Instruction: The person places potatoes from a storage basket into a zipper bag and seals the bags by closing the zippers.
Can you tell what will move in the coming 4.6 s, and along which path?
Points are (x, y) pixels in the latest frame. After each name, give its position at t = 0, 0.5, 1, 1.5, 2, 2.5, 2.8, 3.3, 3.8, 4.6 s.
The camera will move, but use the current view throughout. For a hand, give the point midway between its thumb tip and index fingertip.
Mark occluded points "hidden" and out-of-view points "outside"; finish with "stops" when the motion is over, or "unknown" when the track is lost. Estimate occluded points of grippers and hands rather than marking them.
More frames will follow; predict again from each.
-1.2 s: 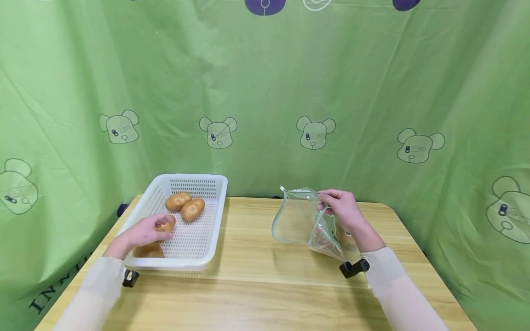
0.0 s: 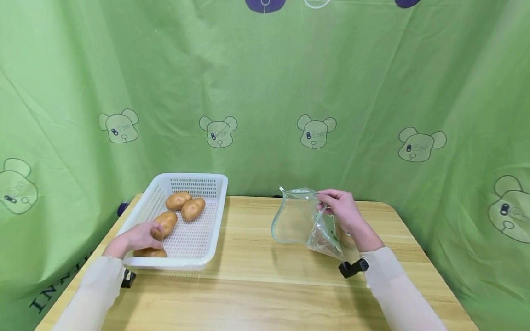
brown potato: (151, 252) (158, 252) (169, 252) (171, 251) (173, 250) (174, 246) (174, 244) (180, 236) (191, 230) (235, 222)
left hand: (178, 241) (183, 244) (185, 247) (188, 249) (188, 248) (190, 243) (190, 241) (197, 232) (208, 226) (251, 218)

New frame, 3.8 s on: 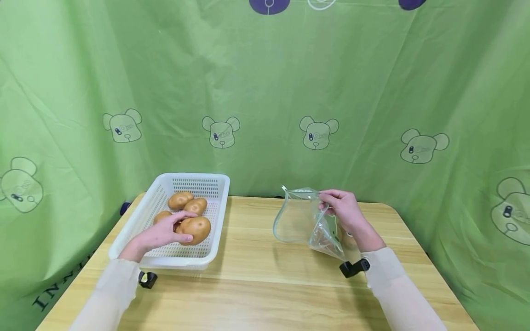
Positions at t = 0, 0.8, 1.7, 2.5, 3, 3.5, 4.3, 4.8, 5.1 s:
brown potato: (193, 230) (237, 222) (288, 220) (317, 233) stops
left hand: (210, 226) (253, 218) (302, 215) (304, 217) (299, 215) (257, 192) (219, 196) (214, 204) (214, 205)

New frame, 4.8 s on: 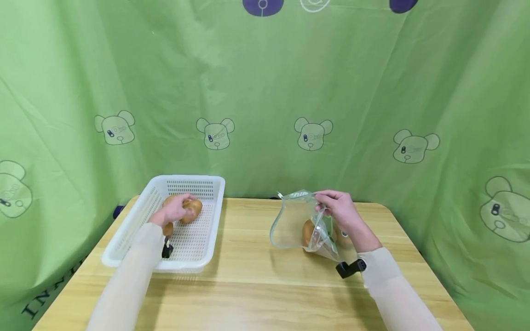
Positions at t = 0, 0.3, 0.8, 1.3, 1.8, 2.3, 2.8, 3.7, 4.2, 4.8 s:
brown potato: (190, 211) (191, 211) (191, 211) (193, 213) (195, 219) (198, 220) (194, 220) (216, 201) (253, 214) (294, 232)
left hand: (209, 206) (209, 206) (208, 208) (209, 211) (209, 217) (212, 219) (209, 217) (231, 198) (267, 211) (307, 228)

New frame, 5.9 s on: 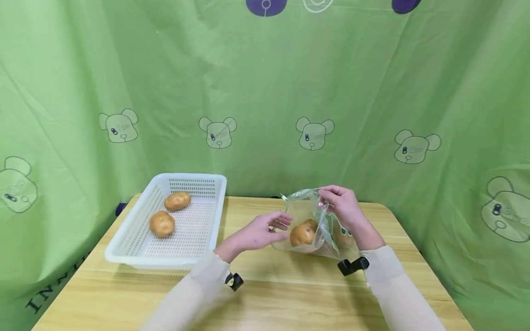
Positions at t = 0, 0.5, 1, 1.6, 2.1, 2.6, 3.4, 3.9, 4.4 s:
brown potato: (162, 223) (162, 223) (162, 223) (162, 223) (164, 224) (166, 225) (172, 226) stops
left hand: (303, 226) (261, 201) (216, 196) (194, 207) (188, 216) (188, 214) (192, 217) (195, 220) (197, 222)

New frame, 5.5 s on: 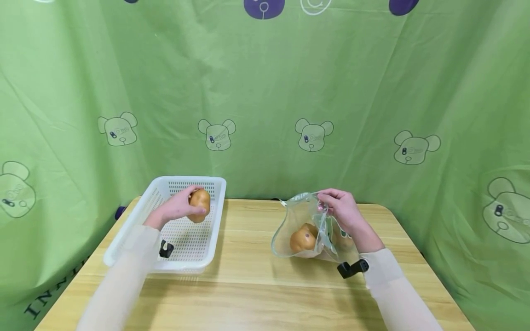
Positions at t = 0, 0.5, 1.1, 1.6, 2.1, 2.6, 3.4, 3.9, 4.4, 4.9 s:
brown potato: (199, 206) (232, 208) (274, 221) (295, 230) (296, 228) (298, 229) (290, 227) (291, 234) stops
left hand: (219, 199) (250, 200) (291, 212) (309, 220) (312, 221) (313, 220) (305, 217) (291, 210) (251, 187) (221, 185)

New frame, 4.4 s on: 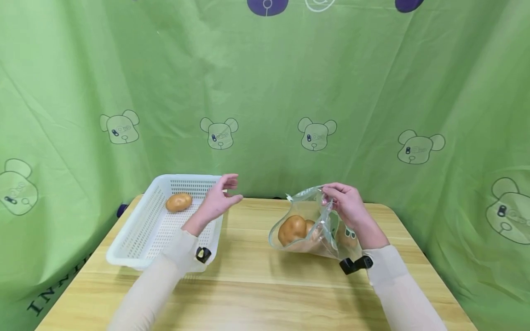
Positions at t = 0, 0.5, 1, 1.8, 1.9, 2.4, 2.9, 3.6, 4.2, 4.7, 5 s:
brown potato: (179, 202) (179, 202) (179, 202) (181, 200) (181, 200) (185, 207) (189, 210) (194, 200) (216, 193) (242, 206) (262, 215)
left hand: (254, 186) (223, 184) (204, 191) (196, 198) (197, 199) (201, 206) (205, 213) (212, 199) (234, 187) (259, 198) (277, 207)

